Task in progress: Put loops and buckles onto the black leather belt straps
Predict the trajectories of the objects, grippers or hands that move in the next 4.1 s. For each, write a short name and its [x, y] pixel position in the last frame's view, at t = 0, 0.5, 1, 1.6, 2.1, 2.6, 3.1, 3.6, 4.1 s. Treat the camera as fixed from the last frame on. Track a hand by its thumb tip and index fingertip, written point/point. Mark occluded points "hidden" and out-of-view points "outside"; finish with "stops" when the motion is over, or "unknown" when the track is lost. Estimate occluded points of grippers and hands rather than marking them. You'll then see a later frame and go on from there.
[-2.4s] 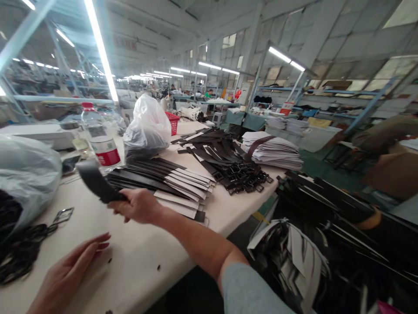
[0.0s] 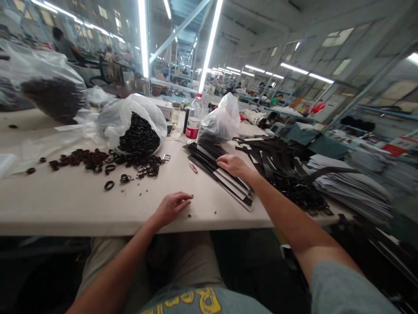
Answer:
black leather belt strap: [220, 179] [217, 174] [206, 182] [205, 186] [212, 168] [217, 181] [215, 182] [213, 185] [213, 185]
left hand: [189, 201]/[192, 199] [188, 199]/[191, 198] [170, 181]/[171, 177] [165, 180]/[163, 177] [169, 183]/[168, 181] [170, 183]/[170, 182] [174, 187]/[168, 176] [173, 184]/[163, 173] [173, 184]/[166, 173]
right hand: [218, 162]/[217, 161] [206, 168]/[206, 169] [203, 176]/[203, 181] [211, 193]/[210, 191] [222, 164]/[215, 161] [191, 190]/[188, 178] [187, 190]/[185, 185] [179, 192]/[178, 183] [178, 191]/[178, 187]

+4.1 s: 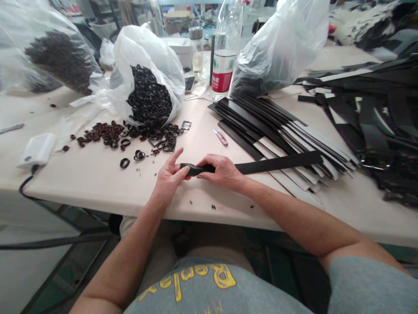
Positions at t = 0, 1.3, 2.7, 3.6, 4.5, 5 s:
black leather belt strap: [251, 167] [265, 165] [262, 165] [264, 171] [264, 170] [266, 177]
black belt loop: hidden [168, 153] [189, 158] [196, 153] [201, 159] hidden
left hand: [190, 168]/[182, 149] [169, 156]/[171, 158] [194, 154]/[191, 150] [198, 155]/[198, 145] [200, 159]/[200, 158] [205, 162]/[204, 166]
right hand: [198, 175]/[198, 169] [211, 159]/[212, 158] [206, 161]/[207, 161] [207, 159]/[209, 161] [205, 162]/[208, 163] [199, 173]/[199, 156]

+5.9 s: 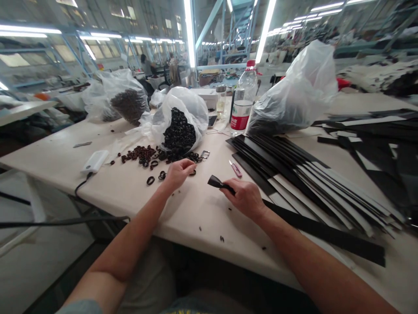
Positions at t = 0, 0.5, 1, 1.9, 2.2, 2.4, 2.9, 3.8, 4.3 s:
black leather belt strap: [281, 214] [284, 214] [288, 216] [286, 214] [286, 213] [286, 214] [282, 215] [271, 213] [269, 213]
metal belt buckle: [205, 154] [206, 154] [210, 156] [214, 177] [213, 179] [210, 177] [217, 174] [221, 185] [220, 189]
left hand: [196, 166]/[196, 168] [204, 153]/[205, 154] [208, 157]/[206, 160] [210, 178]/[207, 179] [209, 178]/[208, 180] [204, 173]/[203, 176] [209, 176]/[207, 178] [215, 183]/[211, 185] [219, 185]/[210, 163]
right hand: [221, 188]/[223, 186] [222, 189]/[223, 186] [228, 181]/[229, 177] [224, 186]/[225, 180] [227, 183]/[229, 178] [229, 182]/[230, 176] [223, 189]/[226, 184] [226, 192]/[222, 193] [220, 187]/[219, 192]

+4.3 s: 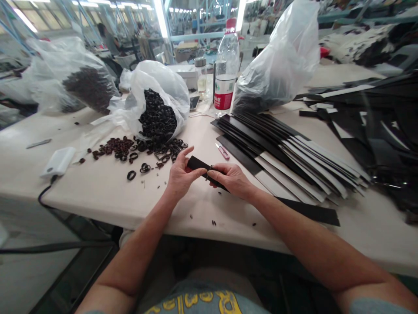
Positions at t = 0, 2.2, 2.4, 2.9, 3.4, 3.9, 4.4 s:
black leather belt strap: [258, 192] [220, 181] [242, 175] [226, 129] [203, 148] [203, 149] [211, 141]
metal belt buckle: [208, 174] hidden [194, 157] [209, 171] [204, 169] [209, 168] [217, 164]
black belt loop: hidden hidden [208, 163] [217, 151] [203, 156] [205, 154] [213, 146]
left hand: [206, 170]/[194, 148] [205, 164]/[206, 170] [191, 159]/[193, 161] [210, 175]/[211, 171] [209, 173]/[210, 173] [213, 175]/[213, 179] [204, 172]/[207, 172]
right hand: [207, 173]/[208, 177] [219, 170]/[214, 167] [206, 190]/[204, 190] [215, 162]/[213, 166] [207, 181]/[200, 174] [212, 168]/[200, 169] [214, 162]/[208, 165]

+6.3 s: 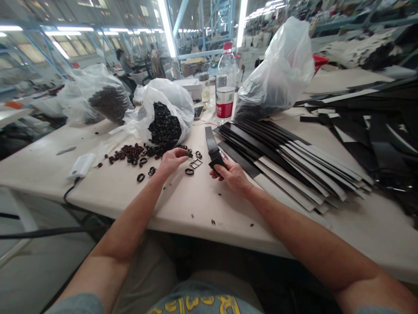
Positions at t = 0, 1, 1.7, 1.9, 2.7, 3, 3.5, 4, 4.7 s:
black leather belt strap: [213, 148] [212, 147] [211, 148] [205, 149] [203, 148] [203, 148] [207, 148] [206, 150] [195, 160]
metal belt buckle: [219, 172] hidden hidden hidden [215, 178] [215, 182] [214, 180] [217, 180] [215, 185]
black belt loop: [189, 154] [202, 166] [209, 166] [209, 165] [211, 165] [211, 169] [212, 170] [212, 169] [205, 170]
left hand: [188, 158]/[188, 153] [206, 165]/[198, 168] [209, 166]/[206, 167] [208, 168]/[208, 161] [209, 167]/[211, 166] [212, 170]/[212, 170] [211, 173]/[213, 174] [212, 169]/[205, 172] [203, 165]/[207, 164]
right hand: [212, 165]/[212, 170] [211, 167]/[212, 172] [210, 169]/[211, 173] [209, 172]/[208, 175] [207, 173]/[210, 179] [208, 173]/[209, 179] [208, 176]/[207, 176] [211, 167]/[213, 175] [208, 174]/[210, 182]

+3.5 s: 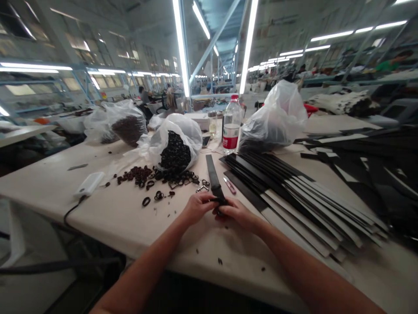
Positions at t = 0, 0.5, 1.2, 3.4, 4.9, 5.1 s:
black leather belt strap: [214, 179] [214, 181] [202, 189] [394, 185] hidden hidden
metal belt buckle: [221, 212] [224, 213] [221, 218] outside hidden hidden
black leather belt strap: hidden hidden hidden [256, 206] [239, 192] [239, 195]
left hand: [217, 205]/[219, 206] [219, 201]/[212, 203] [210, 195]/[214, 195] [201, 197]/[201, 185] [204, 201]/[205, 194] [203, 200]/[202, 190]
right hand: [215, 208]/[213, 207] [219, 199]/[219, 207] [214, 206]/[216, 214] outside [239, 190]/[236, 185] [212, 204]/[211, 192]

